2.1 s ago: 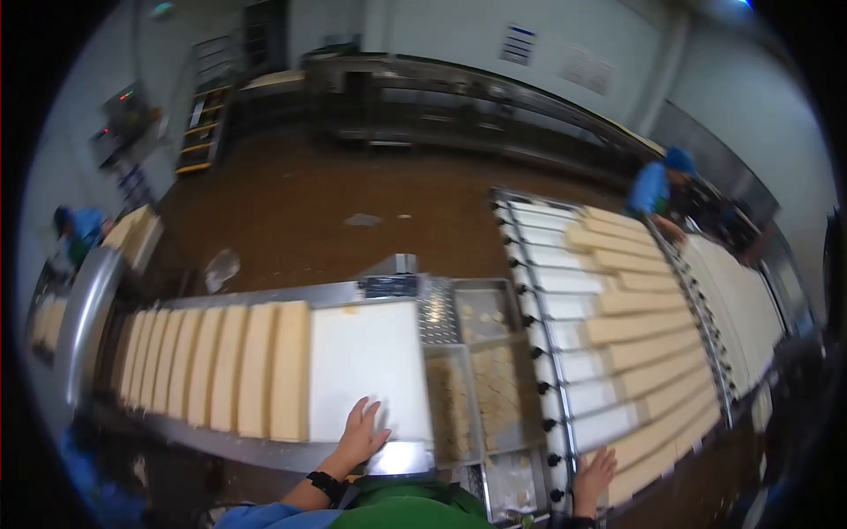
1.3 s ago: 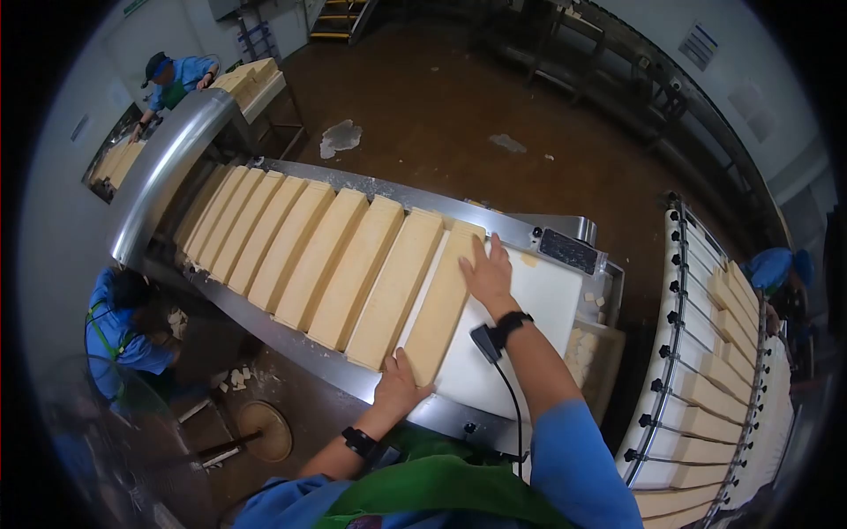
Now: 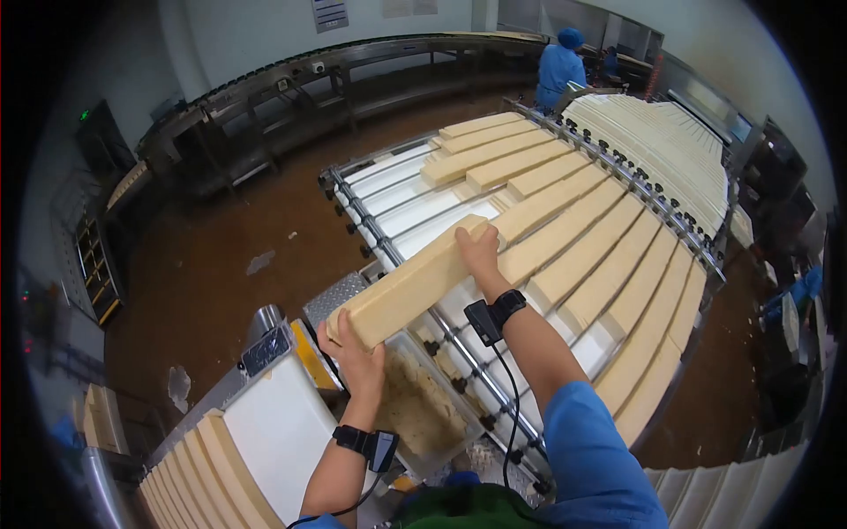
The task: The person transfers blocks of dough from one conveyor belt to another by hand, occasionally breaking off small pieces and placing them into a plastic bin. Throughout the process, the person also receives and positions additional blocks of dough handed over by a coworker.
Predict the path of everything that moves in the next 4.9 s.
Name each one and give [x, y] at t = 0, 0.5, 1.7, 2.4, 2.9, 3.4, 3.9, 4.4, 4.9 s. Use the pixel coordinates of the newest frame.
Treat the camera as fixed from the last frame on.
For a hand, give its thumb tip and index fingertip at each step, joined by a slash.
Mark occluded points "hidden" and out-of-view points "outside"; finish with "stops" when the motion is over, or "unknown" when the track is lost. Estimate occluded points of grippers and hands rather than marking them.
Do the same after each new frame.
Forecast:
long beige dough block: [408, 287] [428, 232] [469, 214] stops
long beige dough block: [238, 473] [238, 473] [238, 473] [259, 457] [268, 457] [294, 440] [431, 416] [569, 384] [583, 365]
small dough piece: hidden [374, 251] [393, 259] hidden hidden hidden hidden hidden hidden
small dough piece: hidden hidden hidden hidden hidden hidden hidden [528, 430] [395, 446]
left hand: [374, 344]/[341, 310] [381, 265]/[374, 243] [386, 270]/[381, 255] [286, 505]/[259, 516] [297, 512]/[266, 515] [305, 509]/[274, 494] [371, 474]/[342, 444] [532, 433]/[538, 405] [377, 451]/[351, 427]
right hand: [457, 230]/[482, 227] [473, 201]/[484, 207] [486, 260]/[495, 238] [389, 386]/[379, 370] [225, 434]/[220, 407] [261, 403]/[276, 373] [485, 362]/[524, 349] [597, 331]/[619, 322] [521, 358]/[542, 330]

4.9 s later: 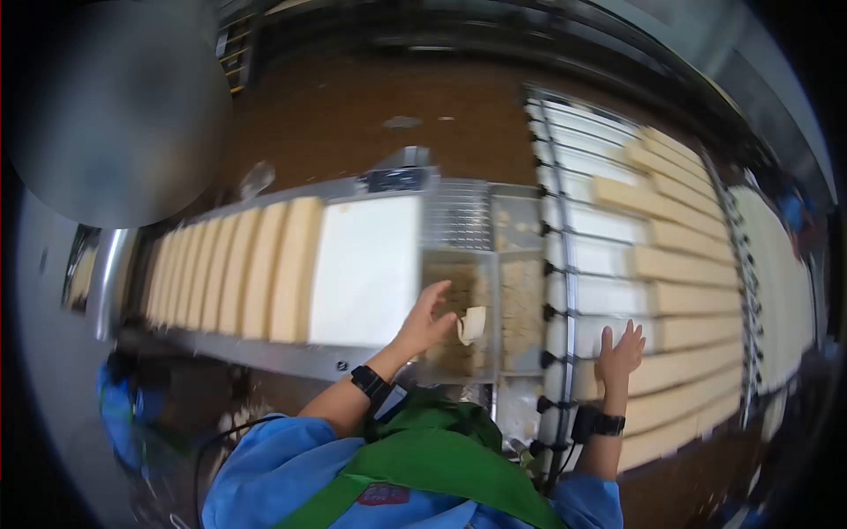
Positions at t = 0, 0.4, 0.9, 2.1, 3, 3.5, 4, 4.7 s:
long beige dough block: [295, 270] [305, 270] [314, 275] [589, 338] [641, 335] stops
long beige dough block: [263, 271] [263, 271] [263, 271] [263, 271] [263, 271] [302, 268] [311, 267] [382, 259]
left hand: [453, 318]/[448, 283] [305, 340]/[269, 327] [309, 340]/[280, 322] [542, 357]/[562, 319] [397, 297]/[390, 266] [307, 342]/[272, 322] [313, 333]/[277, 316] [350, 335]/[331, 298]
right hand: [605, 331]/[631, 324] [414, 279]/[429, 252] [288, 220]/[301, 197] [639, 332]/[655, 336] [598, 372]/[629, 365] [591, 413]/[629, 400] [341, 243]/[357, 216] [388, 220]/[424, 203]

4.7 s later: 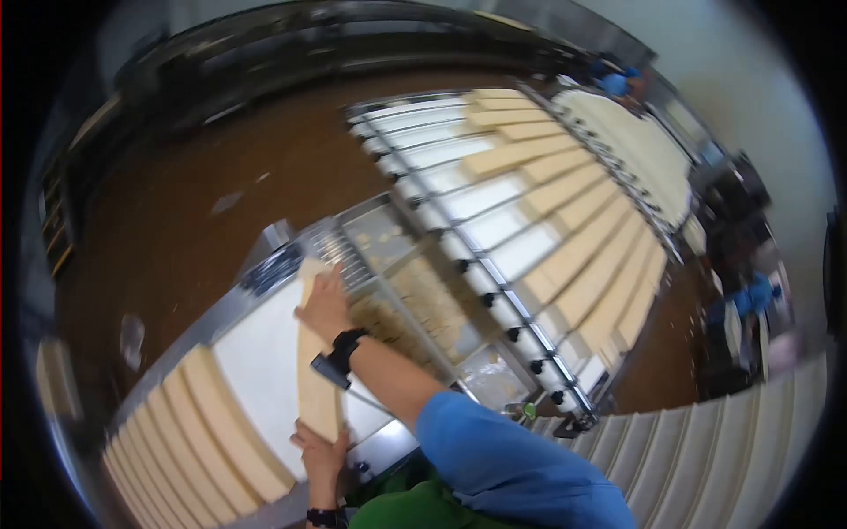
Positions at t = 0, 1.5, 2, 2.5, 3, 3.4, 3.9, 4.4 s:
long beige dough block: [316, 352] [502, 186] stops
long beige dough block: [234, 426] [234, 426] [252, 407] [263, 407] [328, 358] [462, 286] [527, 245] [544, 237]
small dough piece: hidden hidden hidden hidden hidden hidden [507, 263] [429, 346]
left hand: [348, 438]/[303, 420] [405, 244]/[400, 228] [302, 468]/[267, 487] [315, 460]/[275, 471] [343, 430]/[305, 425] [426, 337]/[405, 302] [506, 263]/[504, 242] [379, 348]/[358, 334]
right hand: [298, 312]/[319, 276] [482, 225]/[486, 209] [344, 315]/[340, 296] [208, 375]/[205, 339] [311, 314]/[329, 279] [515, 236]/[536, 235] [542, 222]/[557, 212] [488, 268]/[493, 240]

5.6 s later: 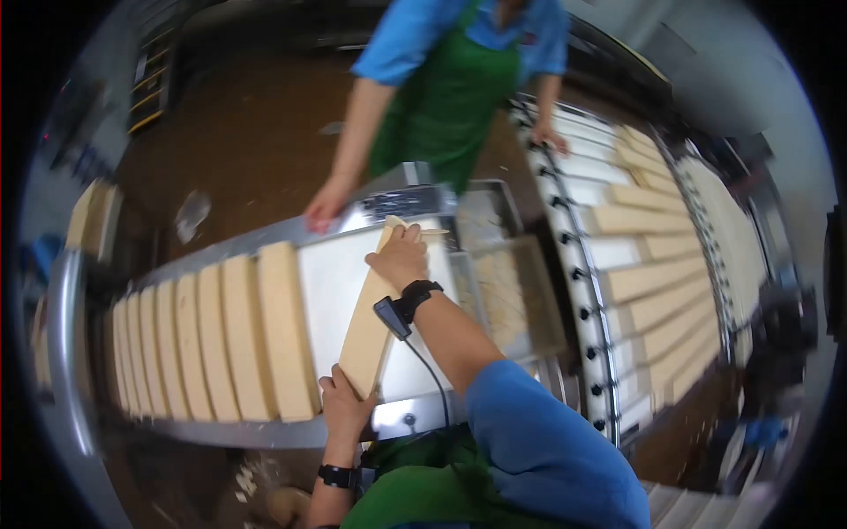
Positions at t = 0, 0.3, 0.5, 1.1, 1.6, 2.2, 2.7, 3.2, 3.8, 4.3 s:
long beige dough block: [371, 315] [471, 296] [561, 266] [628, 249] [638, 252] [644, 257] stops
small dough piece: hidden hidden hidden [585, 247] [563, 315] hidden hidden hidden hidden hidden
left hand: [377, 396]/[335, 370] [445, 356]/[422, 327] [524, 306]/[526, 267] [598, 256]/[601, 236] [504, 329]/[508, 311] [406, 402]/[401, 391] [427, 414]/[422, 397] stops
right hand: [371, 261]/[401, 233] [501, 253]/[534, 244] [613, 239]/[627, 246] [621, 247]/[633, 237] [598, 262]/[604, 248] [595, 262]/[601, 249] stops

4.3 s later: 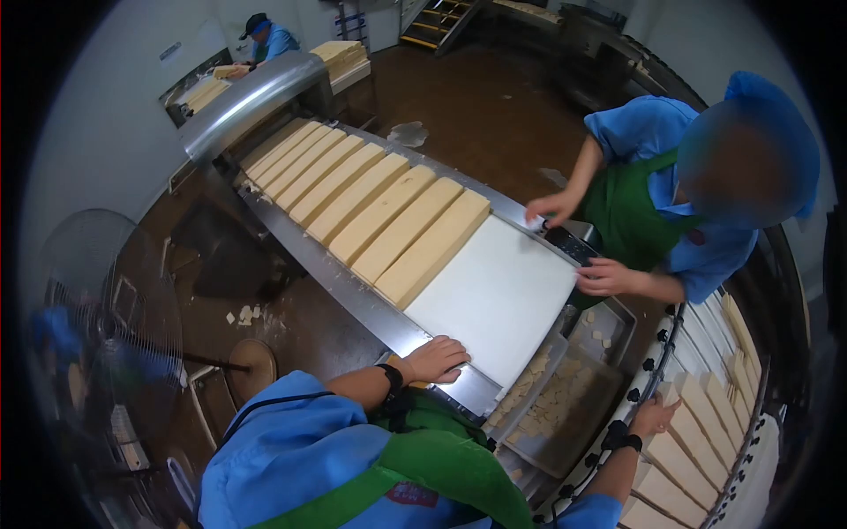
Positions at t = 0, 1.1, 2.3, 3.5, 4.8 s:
long beige dough block: [406, 230] [412, 225] [588, 518] outside outside
left hand: [457, 372]/[468, 359] [392, 289]/[370, 261] [556, 484]/[588, 486] outside [404, 437]/[405, 432]
right hand: [655, 403]/[659, 395] [432, 202]/[457, 192] outside outside outside

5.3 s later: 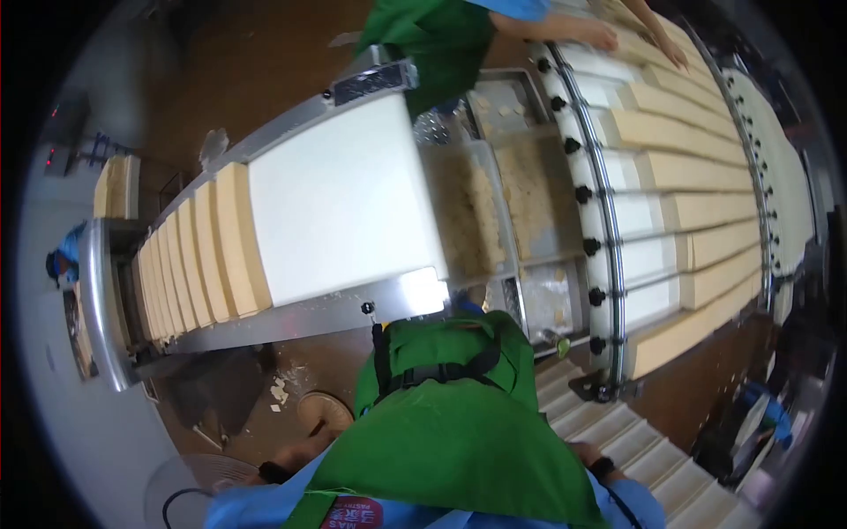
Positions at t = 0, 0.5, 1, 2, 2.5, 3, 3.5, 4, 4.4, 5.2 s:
long beige dough block: [240, 238] [240, 238] [240, 238] [244, 239] [358, 203] [609, 316] [677, 320] stops
small dough piece: hidden hidden hidden hidden hidden hidden [626, 339] [577, 291] hidden hidden
left hand: [348, 460]/[357, 449] [358, 481]/[368, 466] [316, 347]/[320, 346] [279, 289]/[242, 288] [336, 280]/[305, 245] [534, 343]/[571, 335] [606, 341]/[630, 344] [547, 300]/[558, 290] [454, 290]/[454, 287] [452, 291]/[449, 286]
right hand: [539, 470]/[526, 464] [529, 416]/[523, 410] [509, 316]/[501, 306] [223, 197]/[230, 169] [377, 153]/[422, 125] [680, 294]/[687, 302] [665, 324]/[681, 308] [623, 344]/[666, 327] [618, 341]/[655, 327] [622, 340]/[656, 331]

